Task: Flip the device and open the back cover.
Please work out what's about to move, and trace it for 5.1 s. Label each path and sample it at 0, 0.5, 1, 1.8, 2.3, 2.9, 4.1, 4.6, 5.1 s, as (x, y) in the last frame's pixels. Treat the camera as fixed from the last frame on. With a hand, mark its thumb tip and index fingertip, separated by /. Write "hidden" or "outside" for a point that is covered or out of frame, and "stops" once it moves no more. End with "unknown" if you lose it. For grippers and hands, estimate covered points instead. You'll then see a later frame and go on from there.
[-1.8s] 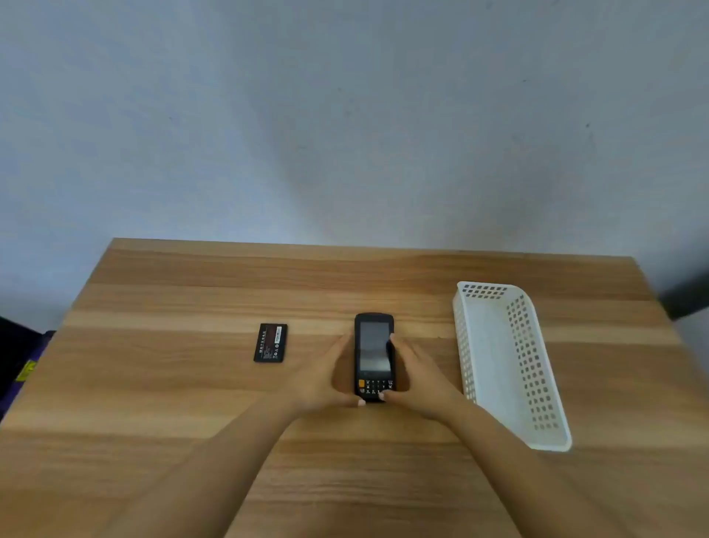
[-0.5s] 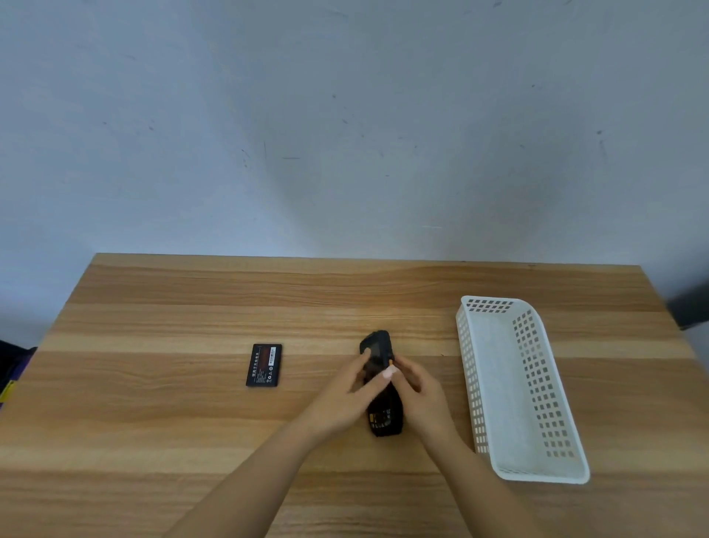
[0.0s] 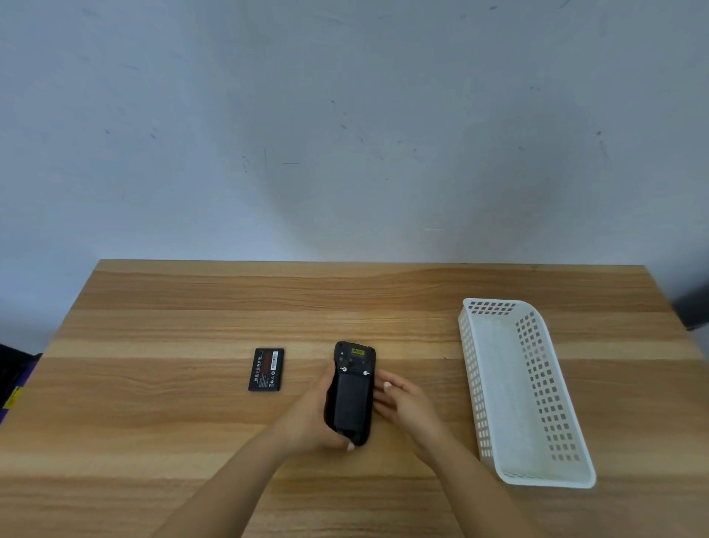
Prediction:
black handheld scanner device: (351, 393) (384, 392) stops
black back cover: (349, 402) (384, 400) (383, 401) (383, 401) (383, 401) (383, 401) (384, 400) (385, 395) (401, 386)
left hand: (359, 452)/(354, 358) (397, 448)/(360, 357) (393, 446)/(363, 361) (390, 444)/(365, 362) (386, 447)/(370, 361) (377, 444)/(368, 358) (381, 448)/(368, 360) stops
right hand: (387, 388)/(371, 376) (408, 384)/(394, 362) (407, 392)/(394, 364) (407, 393)/(392, 364) (401, 397)/(392, 362) (383, 422)/(384, 361) (371, 417)/(381, 368) (370, 399)/(383, 368) (414, 379)/(417, 359)

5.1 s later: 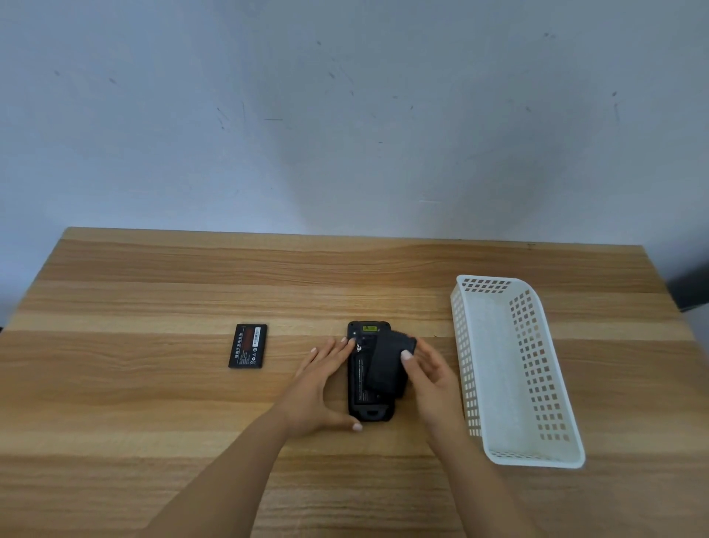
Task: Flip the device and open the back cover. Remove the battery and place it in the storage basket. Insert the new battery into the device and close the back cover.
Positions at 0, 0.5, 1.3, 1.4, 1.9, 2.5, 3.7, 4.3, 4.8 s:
black back cover: (390, 364) (422, 376) stops
black labeled battery: (363, 378) (363, 378) (363, 378) (363, 378) (371, 378) (371, 376) (522, 357) (498, 362) (497, 363)
left hand: (367, 429)/(355, 336) (368, 431)/(356, 338) (367, 428)/(356, 337) (367, 428)/(356, 337) (367, 428)/(355, 337) (367, 427)/(355, 338) (370, 429)/(358, 337) (370, 431)/(358, 339) (338, 398)/(315, 323)
right hand: (403, 357)/(407, 336) (431, 358)/(431, 350) (367, 400)/(374, 344) (365, 399)/(372, 345) (366, 398)/(371, 345) (370, 394)/(369, 370) (520, 380)/(522, 355) (508, 369)/(513, 350) (461, 346)/(469, 314)

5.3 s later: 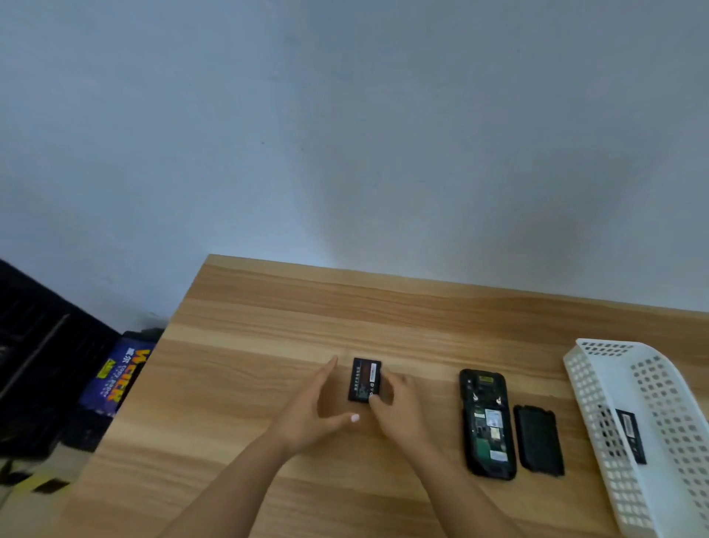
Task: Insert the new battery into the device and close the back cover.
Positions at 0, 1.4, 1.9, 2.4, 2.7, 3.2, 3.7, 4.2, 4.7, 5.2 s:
black back cover: (538, 440) (538, 440) (538, 440) (538, 440) (538, 440) (538, 440) (531, 433) (528, 431) (528, 430) (540, 432)
black labeled battery: (364, 380) (503, 445) (491, 430) stops
left hand: (362, 417)/(335, 355) (507, 469)/(503, 423) (487, 459)/(470, 415) (484, 456)/(470, 408) (482, 456)/(462, 406) (476, 454)/(460, 410) (476, 454)/(460, 412) (475, 455)/(456, 412) (477, 452)/(462, 409) (479, 454)/(462, 409)
right hand: (373, 395)/(381, 365) (514, 458)/(518, 434) (502, 445)/(505, 419) (505, 453)/(511, 417) (504, 448)/(510, 415) (505, 447)/(541, 421) (539, 438)/(551, 430) (553, 444)/(546, 444) (532, 468)/(531, 402) (549, 429)/(555, 401)

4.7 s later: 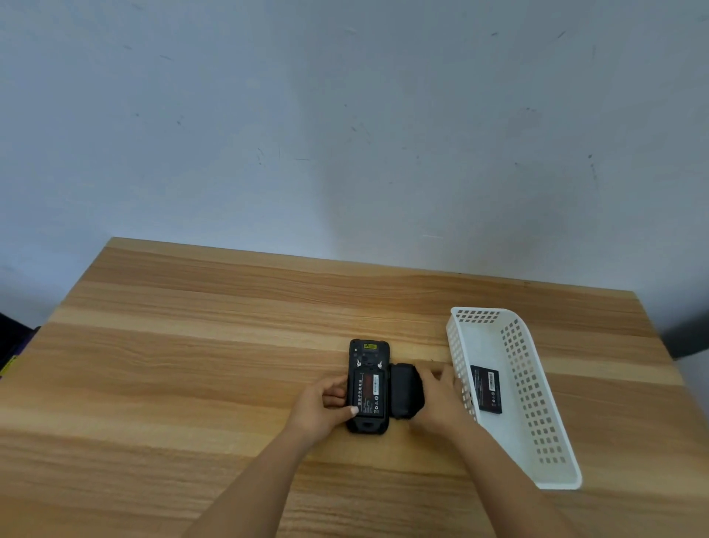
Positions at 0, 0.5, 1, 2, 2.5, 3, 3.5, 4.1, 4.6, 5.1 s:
black handheld scanner device: (368, 386) (368, 386) (368, 386) (368, 386) (368, 386) (368, 386) (368, 386) (368, 386) (369, 386) (372, 362)
black back cover: (407, 390) (410, 389) (370, 382) (369, 394) (369, 394) (369, 393) (369, 394) (368, 393) (368, 394) hidden
left hand: (355, 412)/(348, 375) (356, 413)/(348, 375) (344, 385)/(351, 381) (352, 406)/(349, 383) (357, 377)/(345, 380) (357, 386)/(361, 360) (358, 387)/(357, 365) (357, 391)/(349, 360) (364, 391)/(358, 364) (376, 379)/(368, 345)
right hand: (404, 422)/(413, 366) (415, 385)/(425, 361) (378, 382)/(386, 363) (375, 397)/(391, 371) (383, 377)/(393, 377) (381, 381)/(379, 362) (381, 380)/(383, 366) (377, 385)/(388, 362) (384, 376)/(386, 368) (394, 368)/(390, 348)

